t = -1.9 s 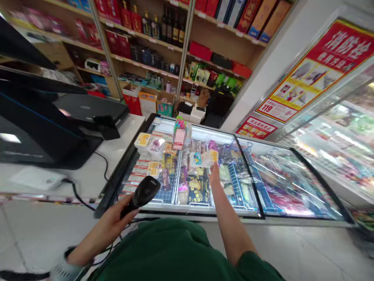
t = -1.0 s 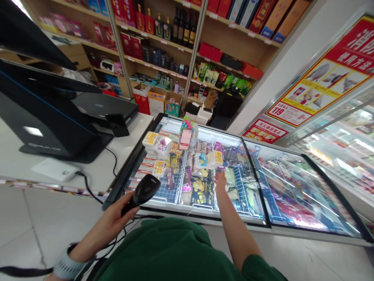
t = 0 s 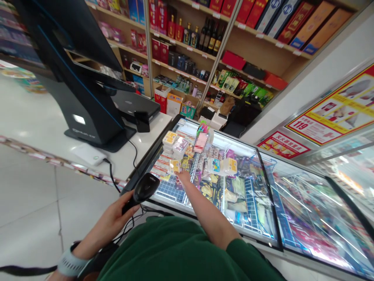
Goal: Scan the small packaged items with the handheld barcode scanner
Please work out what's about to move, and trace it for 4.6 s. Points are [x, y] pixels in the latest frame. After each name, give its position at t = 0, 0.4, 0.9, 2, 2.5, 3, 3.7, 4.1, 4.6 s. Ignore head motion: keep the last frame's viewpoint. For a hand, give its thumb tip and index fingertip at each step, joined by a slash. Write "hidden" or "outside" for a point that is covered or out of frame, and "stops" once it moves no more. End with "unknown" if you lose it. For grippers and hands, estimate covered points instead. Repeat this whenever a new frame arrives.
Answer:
black handheld barcode scanner: [144, 189] [155, 186] [185, 188] [185, 189] [182, 188] [181, 187] [159, 190] [145, 193] [154, 185]
clear pack with yellow label: [175, 165] [186, 171] [199, 175] [202, 176] [202, 175] [216, 166] stops
left hand: [139, 205]/[140, 191] [150, 201]/[151, 187] [177, 201]/[182, 186] [178, 201]/[183, 186] [176, 200]/[179, 185] [174, 200]/[177, 186] [153, 205]/[154, 191] [139, 210]/[139, 195] [149, 200]/[149, 187]
right hand: [173, 171]/[178, 174] [189, 176]/[190, 178] [204, 183]/[203, 183] [207, 185]/[206, 184] [208, 183]/[207, 183] [221, 170]/[221, 174] [194, 176]/[194, 181] unknown

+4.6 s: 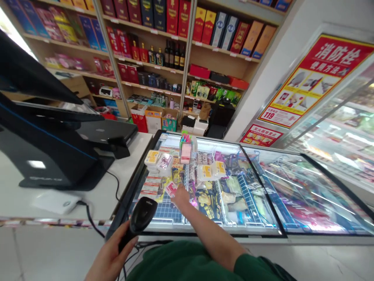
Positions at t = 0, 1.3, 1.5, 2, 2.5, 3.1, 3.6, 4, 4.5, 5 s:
black handheld barcode scanner: [141, 216] [169, 206] [169, 206] [167, 206] [166, 205] [142, 208] [123, 210] [138, 203] [161, 193] [177, 194]
clear pack with red label: [171, 189] [185, 187] [185, 186] [192, 181] [199, 176] [206, 171] stops
clear pack with purple label: [165, 161] [165, 161] [165, 161] [165, 161] [165, 161] [165, 161] [165, 160] [176, 163] [182, 172] [199, 172]
left hand: [136, 236]/[135, 220] [165, 223]/[163, 207] [165, 223]/[163, 206] [163, 223]/[161, 207] [161, 220]/[159, 205] [139, 228]/[137, 211] [116, 232]/[119, 214] [128, 225]/[132, 206] [155, 214]/[154, 196] [174, 212]/[169, 195]
right hand: [171, 201]/[179, 187] [192, 194]/[191, 192] [192, 194]/[191, 192] [198, 189]/[199, 188] unknown

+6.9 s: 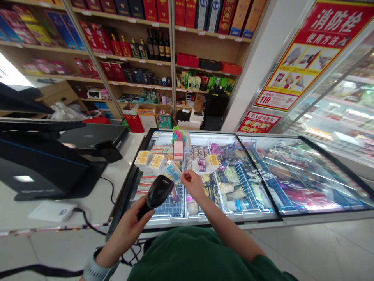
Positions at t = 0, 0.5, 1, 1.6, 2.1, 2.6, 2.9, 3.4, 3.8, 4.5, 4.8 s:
black handheld barcode scanner: [158, 193] [159, 192] [154, 195] [152, 197] [150, 200] [146, 203] [145, 203] [134, 206] [135, 205] [131, 205] [125, 206]
clear pack with blue label: [172, 172] [180, 171] [200, 175] [199, 181] [198, 177] [198, 176] [193, 183] [176, 180] [177, 176] [186, 167] [186, 167]
left hand: [153, 210]/[153, 193] [154, 209]/[154, 191] [150, 212]/[149, 196] [149, 214]/[148, 200] [146, 217]/[144, 203] [142, 220]/[141, 204] [141, 221]/[141, 205] [131, 225]/[130, 209] [132, 223]/[131, 208] [128, 222]/[128, 207] [121, 224]/[121, 208]
right hand: [182, 178]/[182, 178] [189, 176]/[189, 178] [207, 182]/[207, 184] [203, 187]/[204, 188] [195, 176]/[196, 176] [198, 180]/[203, 179] [192, 190]/[198, 187] [185, 185]/[188, 181] [175, 192]/[174, 183] [157, 166]/[162, 171] [156, 166]/[159, 170]

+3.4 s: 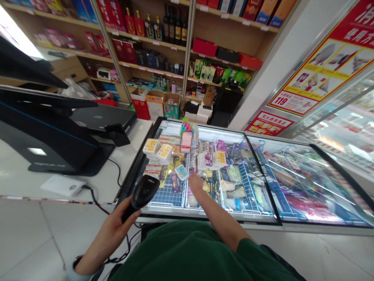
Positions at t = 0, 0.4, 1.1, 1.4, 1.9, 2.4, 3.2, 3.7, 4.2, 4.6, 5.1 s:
black handheld barcode scanner: [143, 193] [144, 192] [140, 192] [135, 192] [151, 183] [168, 181] [144, 188] [135, 190] [136, 188] [165, 183] [173, 183]
clear pack with blue label: [182, 172] [183, 168] [193, 161] [193, 161] [193, 161] [193, 161] hidden hidden hidden hidden hidden
clear pack with yellow label: [164, 151] [164, 151] [164, 151] [166, 151] [175, 158] [181, 166] [193, 161] stops
clear pack with yellow label: hidden hidden hidden hidden [165, 152] [165, 152] [165, 152] [165, 152] [173, 159] [181, 166] [187, 168]
left hand: [140, 211]/[138, 195] [140, 210]/[139, 194] [137, 208]/[136, 193] [131, 208]/[130, 193] [147, 200]/[147, 185] [162, 197]/[162, 181] [141, 204]/[140, 190] [131, 206]/[130, 192] [131, 205]/[131, 190] [158, 199]/[160, 183] [168, 197]/[168, 181]
right hand: [190, 179]/[193, 175] [180, 184]/[179, 175] [165, 156]/[169, 162] [164, 156]/[166, 161] [182, 165]/[181, 164] [190, 173]/[187, 171] [195, 167]/[193, 169] [163, 157]/[168, 162] unknown

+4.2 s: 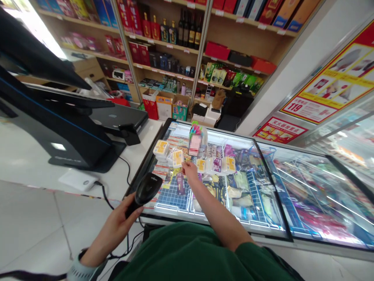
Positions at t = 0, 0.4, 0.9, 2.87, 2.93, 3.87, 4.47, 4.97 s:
black handheld barcode scanner: [147, 190] [175, 187] [184, 188] [145, 193] [149, 191] [189, 187] [185, 188] [176, 190]
clear pack with yellow label: [182, 162] [190, 170] [196, 173] [202, 164] [202, 164] [202, 164] [202, 164] hidden
clear pack with purple label: hidden [179, 155] [179, 155] [178, 157] [180, 159] [202, 170] [197, 169] [201, 165]
left hand: [143, 207]/[143, 192] [169, 203]/[171, 186] [178, 202]/[179, 185] [141, 209]/[141, 195] [145, 208]/[145, 193] [183, 202]/[184, 186] [179, 200]/[180, 187] [168, 203]/[171, 188]

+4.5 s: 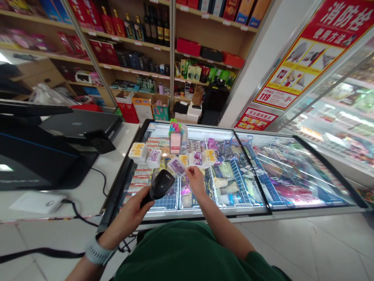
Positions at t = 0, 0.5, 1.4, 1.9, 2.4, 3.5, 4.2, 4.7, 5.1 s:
black handheld barcode scanner: [161, 186] [151, 190] [119, 200] [123, 197] [146, 189] [150, 188] [123, 197] [110, 207] [119, 201]
clear pack with purple label: [177, 166] [183, 162] [184, 159] [184, 159] [184, 159] [184, 159] hidden hidden hidden
clear pack with purple label: [155, 155] [155, 155] [155, 155] [157, 155] [170, 163] [179, 164] [183, 160] stops
left hand: [154, 200]/[156, 186] [143, 205]/[146, 189] [111, 217]/[113, 200] [114, 214]/[118, 197] [138, 204]/[143, 187] [143, 202]/[145, 188] [117, 213]/[119, 198] [103, 224]/[104, 208] [111, 218]/[113, 203]
right hand: [187, 170]/[187, 171] [184, 167]/[185, 170] [150, 161]/[156, 163] [157, 159]/[161, 162] [176, 168]/[179, 167] [181, 169]/[183, 172] [168, 169]/[169, 173] [149, 162]/[154, 164] unknown

